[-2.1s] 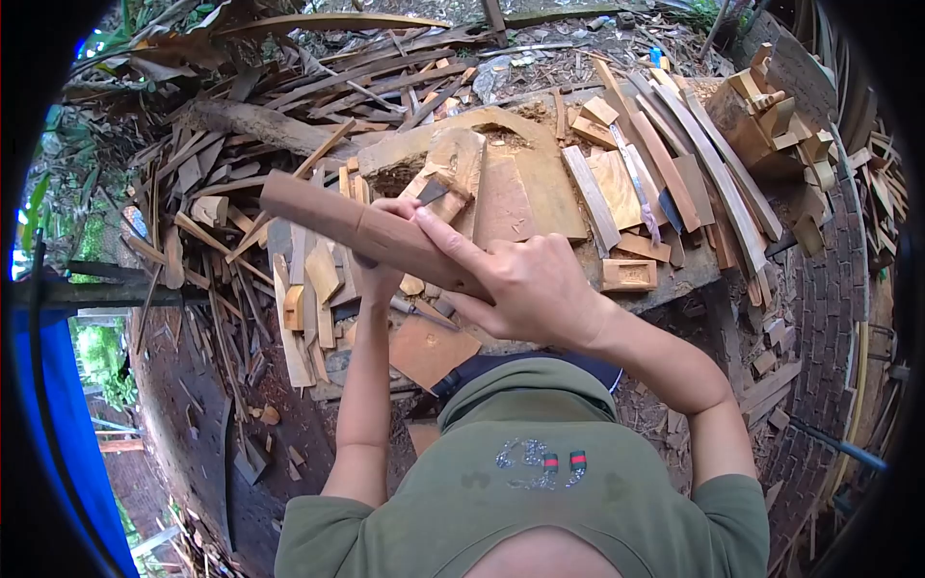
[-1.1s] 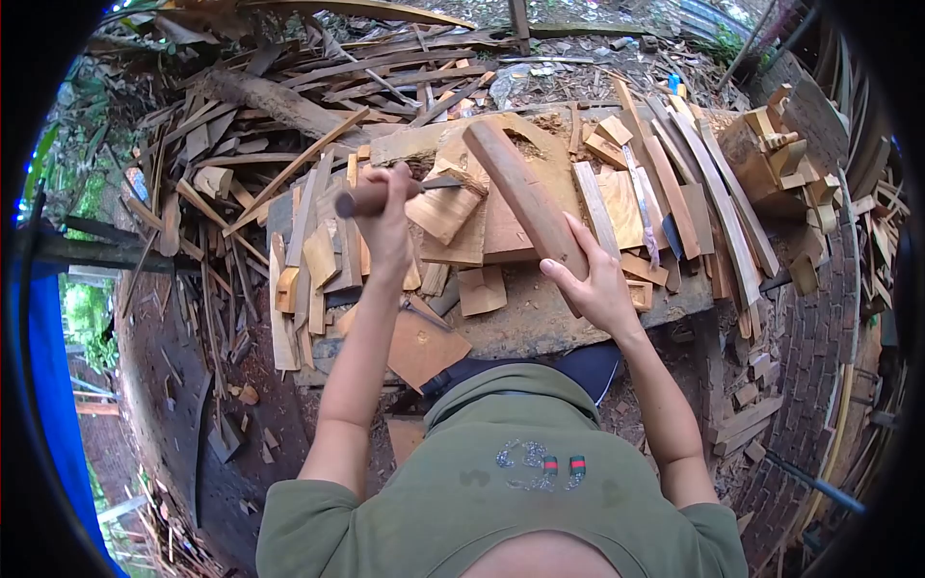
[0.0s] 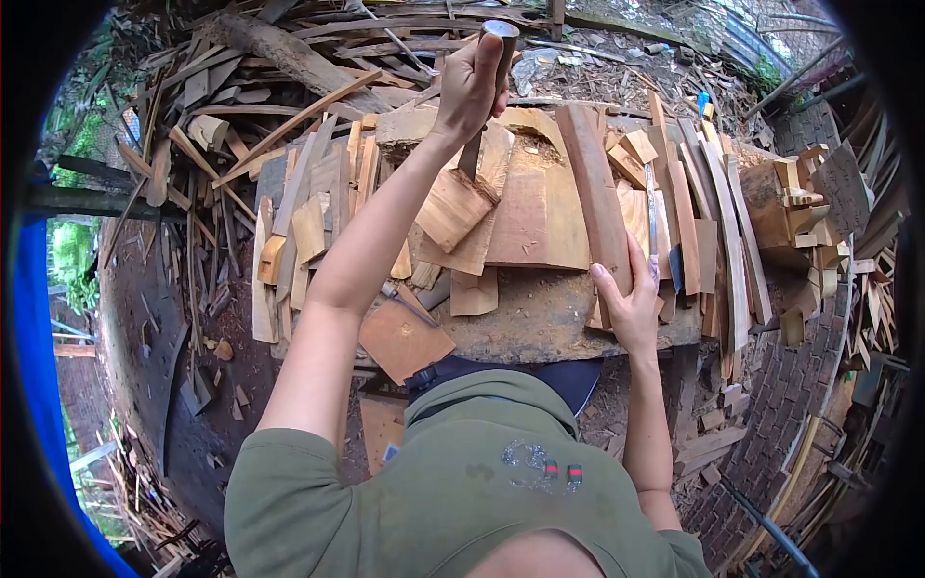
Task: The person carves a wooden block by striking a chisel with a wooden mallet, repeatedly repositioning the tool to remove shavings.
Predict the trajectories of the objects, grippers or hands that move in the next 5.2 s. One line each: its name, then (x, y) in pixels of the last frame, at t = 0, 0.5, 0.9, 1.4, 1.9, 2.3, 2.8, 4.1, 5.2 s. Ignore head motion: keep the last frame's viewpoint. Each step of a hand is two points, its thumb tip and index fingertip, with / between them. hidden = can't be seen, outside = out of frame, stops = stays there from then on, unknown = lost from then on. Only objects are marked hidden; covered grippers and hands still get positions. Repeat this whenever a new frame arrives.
long wooden mallet stick: (597, 202) (595, 196) (622, 167) (685, 127) (607, 100) (609, 161) (637, 186) (347, 276) (531, 212)
wooden-handled chisel: (483, 98) (495, 97) (508, 91) (506, 92) (517, 91) (443, 115) (383, 149) (439, 211) (423, 186)
left hand: (488, 40)/(505, 70) (516, 47)/(519, 78) (550, 71)/(535, 82) (538, 81)/(524, 74) (554, 89)/(541, 79) (472, 75)/(454, 85) (358, 127)/(331, 108) (448, 221)/(446, 218) (460, 177)/(449, 162)
right hand: (597, 267)/(625, 228) (594, 261)/(625, 220) (615, 244)/(635, 205) (662, 157)/(689, 88) (614, 186)/(648, 114) (606, 239)/(635, 182) (630, 252)/(651, 210) (477, 365)/(463, 276) (534, 314)/(569, 240)

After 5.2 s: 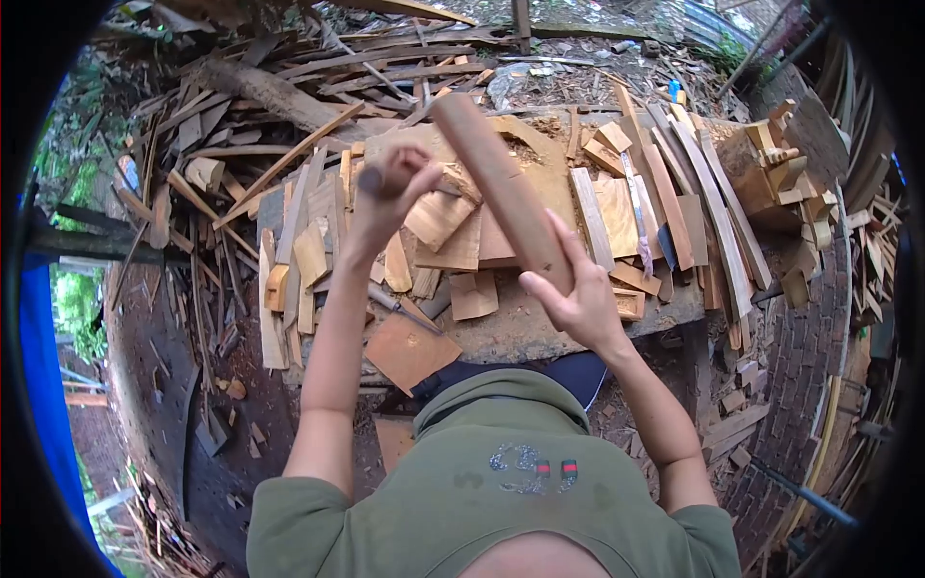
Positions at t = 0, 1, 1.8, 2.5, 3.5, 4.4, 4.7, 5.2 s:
long wooden mallet stick: (506, 191) (554, 188) (544, 81) (563, 84) (604, 91) (567, 84) (611, 106) (605, 155)
wooden-handled chisel: (408, 182) (444, 104) (469, 102) (501, 140) (476, 94) (501, 111) (415, 126) (378, 189)
left hand: (439, 170)/(428, 159) (443, 60)/(459, 83) (501, 87)/(487, 87) (542, 119)/(529, 107) (501, 76)/(486, 79) (534, 104)/(521, 87) (414, 72)/(408, 90) (367, 163)/(357, 167)
right hand: (522, 284)/(545, 213) (564, 257)/(586, 211) (545, 162)/(578, 92) (590, 157)/(613, 98) (616, 181)/(636, 136) (589, 145)/(605, 95) (624, 173)/(633, 137) (612, 221)/(625, 185)

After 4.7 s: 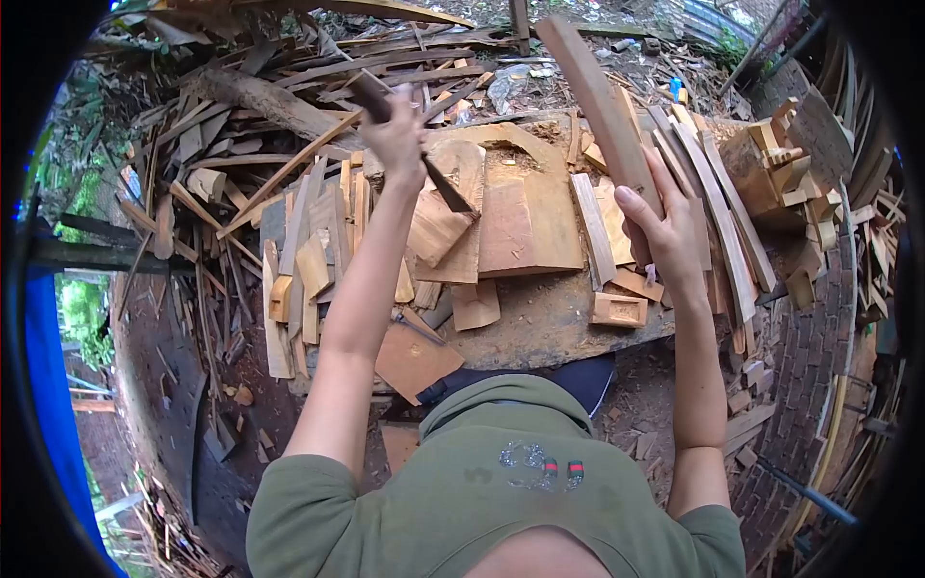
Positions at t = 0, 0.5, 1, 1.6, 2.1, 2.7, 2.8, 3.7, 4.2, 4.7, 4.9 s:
long wooden mallet stick: (607, 118) (601, 169) (567, 192) (381, 291) (384, 274) (484, 202) (503, 204) (556, 191) (582, 112) (591, 60) (592, 65)
wooden-handled chisel: (409, 142) (373, 209) (396, 214) (437, 226) (435, 225) (403, 238) (386, 226) (441, 110) (475, 104) (497, 97) (500, 95)
left hand: (405, 87)/(400, 105) (361, 184)/(351, 188) (409, 185)/(401, 198) (440, 231)/(426, 245) (430, 228)/(418, 238) (400, 215)/(395, 225) (367, 198)/(364, 211) (425, 62)/(455, 74) (510, 86)/(488, 88) (526, 94)/(502, 91) (531, 96)/(508, 91)
right hand: (621, 190)/(630, 150) (609, 239)/(623, 198) (580, 268)/(600, 214) (474, 365)/(455, 285) (467, 342)/(446, 264) (515, 282)/(536, 219) (522, 279)/(545, 222) (566, 250)/(588, 214) (590, 172)/(600, 140) (581, 90)/(593, 49) (596, 102)/(601, 71)

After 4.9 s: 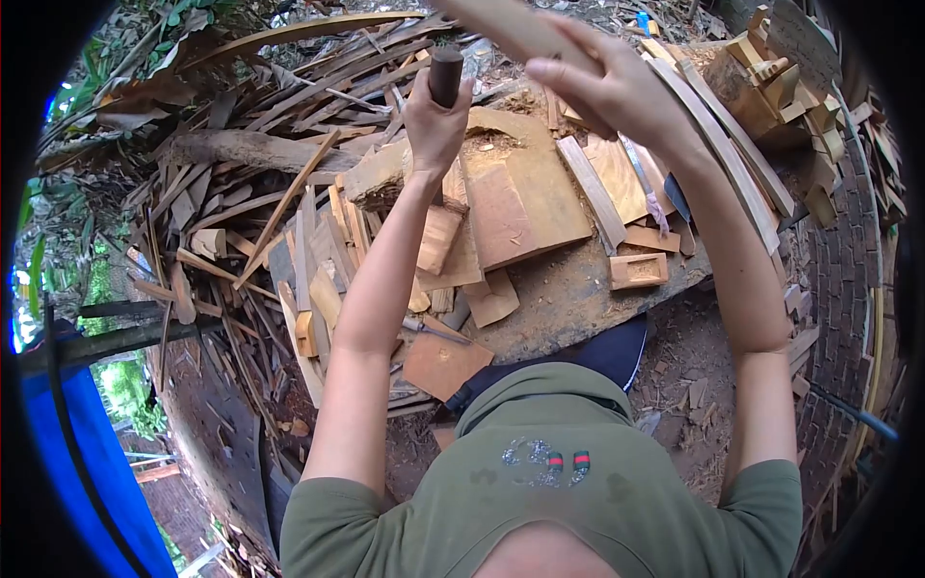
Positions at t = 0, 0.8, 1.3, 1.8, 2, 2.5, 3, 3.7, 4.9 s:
long wooden mallet stick: (517, 32) (535, 102) (529, 138) (493, 160) (295, 292) (339, 334) (405, 236) (535, 154) (512, 71)
wooden-handled chisel: (444, 90) (340, 194) (351, 245) (376, 263) (420, 219) (403, 244) (337, 262) (377, 142) (406, 128)
left hand: (475, 81)/(451, 82) (278, 181)/(283, 180) (340, 228)/(325, 243) (382, 241)/(369, 254) (399, 260)/(389, 265) (386, 247)/(380, 252) (353, 229)/(340, 231) (319, 87)/(364, 92) (429, 73)/(425, 86)
right hand: (531, 74)/(535, 33) (561, 162)/(569, 126) (557, 198)/(570, 152) (527, 244)/(544, 173) (464, 373)/(421, 283) (434, 359)/(379, 309) (484, 311)/(461, 230) (567, 230)/(580, 177) (514, 122)/(527, 70)

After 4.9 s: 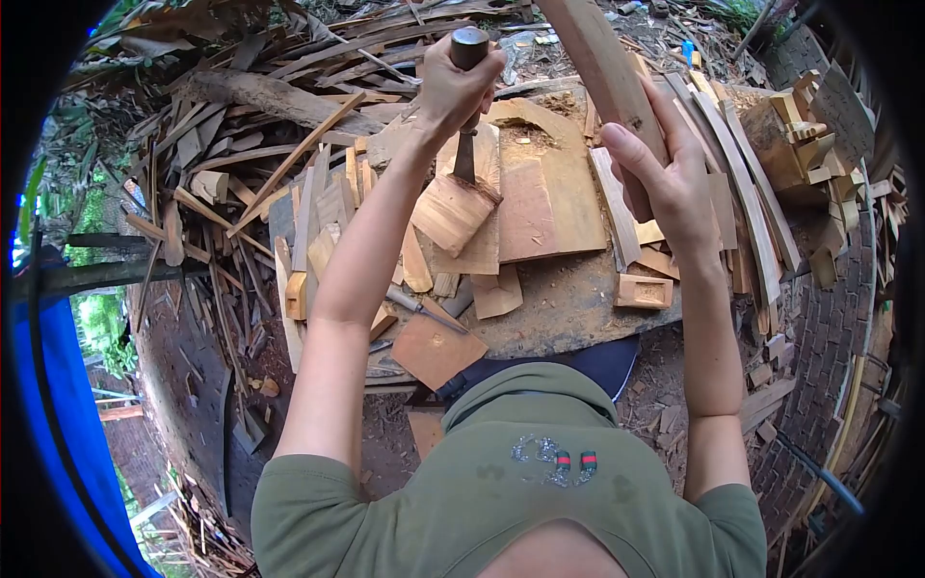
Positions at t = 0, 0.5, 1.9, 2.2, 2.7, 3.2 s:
long wooden mallet stick: (610, 79) (601, 52) (644, 124) (620, 152) (571, 175) (339, 338)
wooden-handled chisel: (467, 104) (479, 105) (385, 147) (376, 192) (404, 226) (416, 238)
left hand: (506, 54)/(497, 66) (526, 67)/(512, 72) (336, 114)/(343, 115) (344, 180)/(322, 181) (438, 206)/(429, 215) (439, 214)/(432, 237)
right hand: (607, 133)/(616, 81) (598, 115)/(612, 57) (659, 202)/(667, 165) (635, 225)/(642, 189) (590, 260)/(609, 202) (473, 390)/(441, 311)

